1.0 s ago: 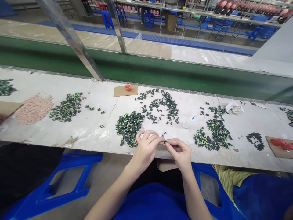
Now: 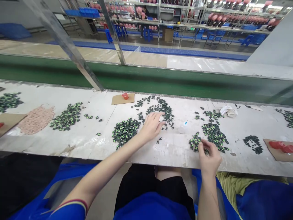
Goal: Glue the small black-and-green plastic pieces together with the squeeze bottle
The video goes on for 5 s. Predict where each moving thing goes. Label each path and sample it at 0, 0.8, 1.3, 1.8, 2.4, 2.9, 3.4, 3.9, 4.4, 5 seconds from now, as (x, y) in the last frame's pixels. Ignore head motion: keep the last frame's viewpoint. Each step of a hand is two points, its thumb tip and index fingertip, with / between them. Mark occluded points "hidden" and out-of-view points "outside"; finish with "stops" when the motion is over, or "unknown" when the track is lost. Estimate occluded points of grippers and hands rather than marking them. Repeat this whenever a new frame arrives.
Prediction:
translucent squeeze bottle with blue tip: (182, 127) (182, 127) (182, 128) (191, 142) (185, 149) (169, 149) (167, 149) (168, 149) (168, 149) (183, 135)
left hand: (164, 123)/(166, 116) (168, 136)/(169, 123) (173, 145)/(172, 129) (138, 123)/(142, 125) (151, 150)/(153, 149) stops
right hand: (199, 143)/(198, 141) (182, 139)/(190, 131) (177, 129)/(183, 128) (190, 143)/(191, 141) (183, 147)/(181, 147) (167, 145)/(167, 150) (166, 145)/(167, 150) (167, 144)/(168, 149) (167, 144)/(169, 151) (178, 136)/(190, 132)

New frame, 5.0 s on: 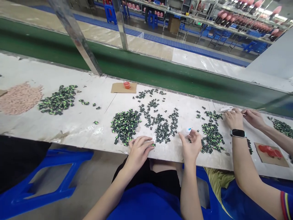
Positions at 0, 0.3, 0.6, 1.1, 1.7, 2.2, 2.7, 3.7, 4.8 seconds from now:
translucent squeeze bottle with blue tip: (185, 133) (185, 133) (185, 133) (185, 133) (185, 133) (185, 133) (185, 133) (185, 138) (181, 143)
small black-and-green plastic piece: (154, 145) (155, 145) (153, 143) (159, 144) (161, 147) (163, 150) (168, 151) hidden hidden
left hand: (152, 145)/(154, 145) (151, 145)/(155, 145) (150, 143)/(154, 144) (154, 143)/(159, 144) (156, 144)/(161, 146) (157, 146)/(165, 149) (161, 149)/(164, 141) (141, 129)/(144, 130) (152, 137)/(156, 138)
right hand: (180, 133)/(192, 131) (174, 140)/(173, 139) (167, 139)/(164, 141) (162, 143)/(161, 143) (162, 147)/(162, 147) (163, 151)/(165, 143) (171, 153)/(170, 152) (177, 141)/(183, 137) (180, 141)/(178, 140)

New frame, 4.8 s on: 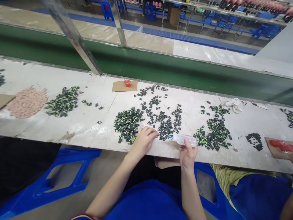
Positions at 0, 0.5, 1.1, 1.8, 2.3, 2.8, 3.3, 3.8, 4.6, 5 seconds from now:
translucent squeeze bottle with blue tip: (185, 141) (174, 143) (169, 141) (169, 141) (170, 141) (193, 138) (193, 132) (190, 134) stops
small black-and-green plastic piece: hidden (153, 141) (154, 141) (154, 141) (154, 141) (154, 141) (155, 141) (155, 139) (159, 140) (163, 140)
left hand: (156, 135)/(159, 136) (152, 142)/(153, 140) (151, 140)/(152, 141) (151, 140)/(152, 142) (151, 141)/(152, 142) (151, 141)/(153, 141) (152, 140)/(156, 140) (151, 141)/(155, 139) (156, 142)/(160, 138) (157, 141)/(163, 140)
right hand: (184, 138)/(182, 137) (171, 139)/(170, 143) (167, 138)/(166, 142) (168, 137)/(167, 141) (167, 137)/(167, 143) (187, 136)/(193, 135) (186, 132)/(197, 129) (174, 142)/(174, 139) (168, 142)/(167, 138) (165, 143)/(163, 142)

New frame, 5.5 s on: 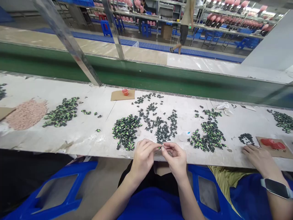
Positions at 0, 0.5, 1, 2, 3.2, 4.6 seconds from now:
translucent squeeze bottle with blue tip: (184, 136) (184, 136) (184, 136) (189, 143) (169, 144) (185, 134)
small black-and-green plastic piece: (162, 145) (168, 149) hidden hidden hidden hidden
left hand: (155, 146)/(162, 147) (164, 149)/(170, 142) (141, 125)/(145, 126) (152, 143)/(148, 144) (152, 146)/(152, 144) (151, 145)/(154, 145)
right hand: (161, 148)/(162, 145) (171, 147)/(171, 146) (185, 138)/(194, 133) (187, 140)/(184, 141) (167, 140)/(167, 144) (181, 136)/(193, 135)

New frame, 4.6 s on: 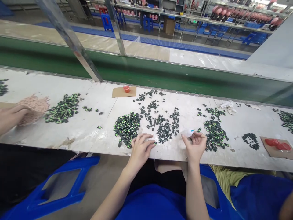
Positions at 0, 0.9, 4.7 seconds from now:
small black-and-green plastic piece: (156, 144) (154, 141) (213, 146)
left hand: (153, 144)/(155, 143) (149, 141)/(152, 141) (187, 153)/(193, 148)
right hand: (183, 135)/(195, 134) (171, 141)/(168, 141) (213, 150)/(212, 143)

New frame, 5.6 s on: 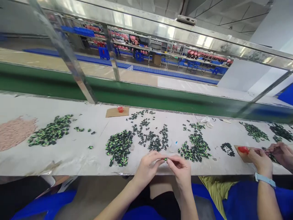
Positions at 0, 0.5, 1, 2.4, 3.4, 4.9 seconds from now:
translucent squeeze bottle with blue tip: (174, 147) (174, 147) (178, 147) (159, 153) (160, 153) (173, 146)
left hand: (164, 161)/(169, 159) (132, 134)/(134, 132) (137, 137)/(141, 138) (143, 159)/(145, 154) (143, 158)/(145, 154) (147, 156)/(149, 159)
right hand: (168, 161)/(167, 161) (182, 149)/(187, 142) (172, 147)/(178, 146) (159, 152)/(159, 157) (160, 150)/(159, 156) (169, 148)/(180, 142)

